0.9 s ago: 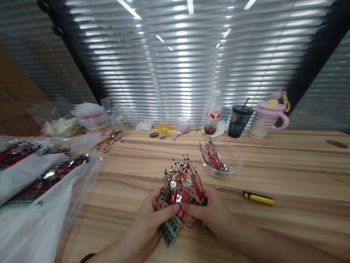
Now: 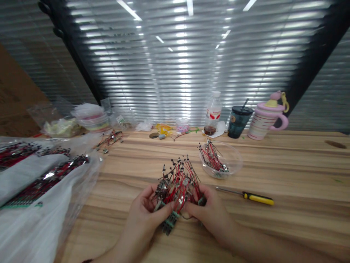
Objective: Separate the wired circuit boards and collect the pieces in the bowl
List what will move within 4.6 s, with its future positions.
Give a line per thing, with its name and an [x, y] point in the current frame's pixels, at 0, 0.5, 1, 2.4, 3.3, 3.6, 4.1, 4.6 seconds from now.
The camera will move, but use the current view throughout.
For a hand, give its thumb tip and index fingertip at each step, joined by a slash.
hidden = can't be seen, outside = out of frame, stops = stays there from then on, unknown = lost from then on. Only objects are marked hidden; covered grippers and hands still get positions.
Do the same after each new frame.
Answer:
large wired circuit board panel: [171, 205] [160, 201] [160, 205] [166, 193] [155, 172] [155, 173] [152, 172] [154, 168]
narrow wired circuit board panel: [199, 194] [199, 192] [201, 188] [191, 206] [193, 201] [193, 202] [195, 199] [195, 197]
left hand: [178, 205]/[169, 191] [170, 192]/[167, 184] [173, 204]/[169, 181] [169, 188]/[157, 172] [159, 180]/[148, 165] [162, 180]/[147, 164] [156, 191]/[162, 177] [160, 190]/[162, 194]
right hand: [182, 205]/[189, 200] [189, 190]/[191, 188] [197, 181]/[196, 171] [181, 223]/[183, 187] [183, 218]/[187, 184] [183, 220]/[189, 185] [188, 214]/[189, 184] [187, 207]/[192, 180]

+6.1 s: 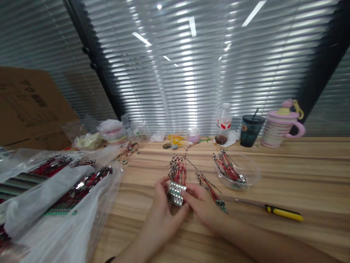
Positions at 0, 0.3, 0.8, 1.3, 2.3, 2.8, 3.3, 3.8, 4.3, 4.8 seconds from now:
large wired circuit board panel: [177, 186] [182, 188] [177, 181] [177, 182] [178, 183] [187, 180] [187, 185] [190, 193] [194, 191] [194, 190]
small four-board wired circuit piece: hidden hidden hidden hidden hidden [171, 183] [168, 184] [178, 189] [181, 195] [181, 203]
left hand: [183, 199]/[170, 179] [183, 193]/[184, 193] [183, 191]/[179, 192] [185, 193]/[183, 192] [183, 195]/[181, 194] [180, 190]/[178, 185] [176, 192]/[166, 177] [179, 190]/[180, 185] [184, 193]/[175, 185] [185, 205]/[183, 196]
right hand: [177, 193]/[176, 194] [186, 190]/[184, 192] [182, 193]/[179, 192] [181, 194]/[178, 193] [182, 195]/[181, 192] [185, 185]/[185, 182] [184, 191]/[184, 185] [185, 205]/[182, 184] [185, 188]/[186, 179] [185, 189]/[186, 180]

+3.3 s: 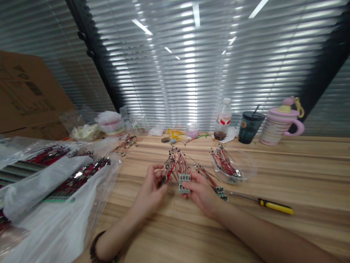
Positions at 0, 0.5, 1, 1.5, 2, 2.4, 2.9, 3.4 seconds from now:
large wired circuit board panel: [184, 178] [187, 185] [191, 183] [191, 182] [193, 178] [191, 180] [191, 182] [193, 184]
small four-board wired circuit piece: [165, 176] [175, 181] [178, 187] [178, 194] [178, 193] [167, 184] [165, 182] [168, 184]
left hand: [173, 184]/[164, 169] [176, 182]/[178, 178] [181, 185]/[172, 177] [181, 196]/[179, 188] [186, 196]/[179, 187] [175, 183]/[171, 178] [173, 175]/[170, 174] [176, 189]/[175, 188]
right hand: [180, 183]/[181, 178] [182, 196]/[179, 177] [182, 180]/[184, 172] [182, 181]/[184, 173] [184, 184]/[193, 184] [183, 179]/[191, 183] [185, 176]/[192, 178] [187, 174]/[193, 177]

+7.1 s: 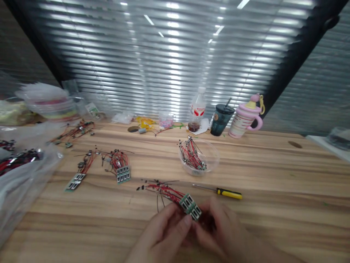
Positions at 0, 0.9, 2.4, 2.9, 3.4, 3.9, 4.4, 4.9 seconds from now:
yellow and black screwdriver: [222, 191] [222, 191] [222, 191] [222, 191] [222, 191] [219, 190] [207, 205] [202, 212]
narrow wired circuit board panel: [185, 203] [183, 224] [192, 206] [192, 197] [193, 205] [188, 209] [186, 212] [183, 208]
three-board wired circuit strip: hidden hidden [175, 210] [148, 170] [155, 175] stops
right hand: [194, 226]/[194, 219] [189, 255]/[200, 246] [201, 219]/[197, 216] [196, 209]/[194, 196] [209, 201]/[212, 202] [228, 190]/[221, 190] [203, 203]/[198, 212] [193, 217]/[188, 212]

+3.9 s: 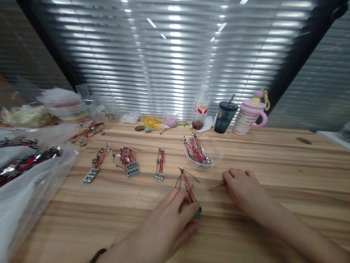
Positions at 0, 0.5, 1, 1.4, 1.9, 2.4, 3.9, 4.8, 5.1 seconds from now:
yellow and black screwdriver: [223, 184] [211, 195] [206, 202] [211, 205] [205, 210] [232, 239] [237, 246] [247, 226] [226, 228]
narrow wired circuit board panel: [193, 201] [191, 204] [189, 200] [186, 203] [170, 177] [186, 213] [187, 219] [197, 239] [199, 237]
left hand: [193, 226]/[203, 212] [187, 204]/[184, 196] [188, 212]/[187, 212] [198, 210]/[196, 201] [182, 184]/[179, 178] [199, 223]/[196, 219] [197, 226]/[197, 228] [210, 250]/[206, 239] [211, 250]/[209, 241]
right hand: [232, 184]/[225, 185] [207, 194]/[203, 203] [198, 208]/[194, 203] [202, 213]/[199, 202] [201, 215]/[188, 195] [230, 254]/[213, 235] [235, 259]/[217, 242] [227, 251]/[232, 234] [207, 262]/[210, 237]

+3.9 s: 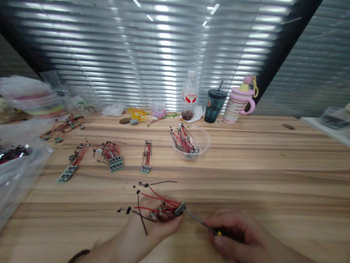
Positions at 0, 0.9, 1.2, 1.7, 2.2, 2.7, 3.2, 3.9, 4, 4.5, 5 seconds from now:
yellow and black screwdriver: [214, 231] [226, 210] [205, 214] [210, 212] [214, 206] [211, 203] [217, 198] [203, 223] [204, 222] [214, 220] [209, 209]
narrow wired circuit board panel: [174, 208] [183, 226] [184, 225] [183, 225] [184, 214] [182, 203] [175, 191] [169, 186] [171, 185] [171, 191] [174, 190]
single wired circuit board: hidden hidden hidden [194, 220] [200, 208] [201, 202] [206, 187] stops
left hand: [182, 215]/[183, 216] [193, 235]/[191, 225] [195, 235]/[193, 227] [194, 242]/[193, 230] [193, 231]/[197, 221] [188, 216]/[184, 210] [182, 203]/[175, 204] [178, 200]/[174, 196] [179, 201]/[176, 195] [182, 204]/[179, 199] [182, 205]/[181, 204]
right hand: [216, 241]/[201, 227] [208, 234]/[215, 218] [189, 247]/[194, 223] [194, 230]/[196, 220] [199, 214]/[203, 210] [200, 202]/[199, 201] [213, 204]/[202, 185] [201, 232]/[186, 215] [201, 229]/[188, 217] [204, 215]/[197, 222] [207, 211]/[204, 217]

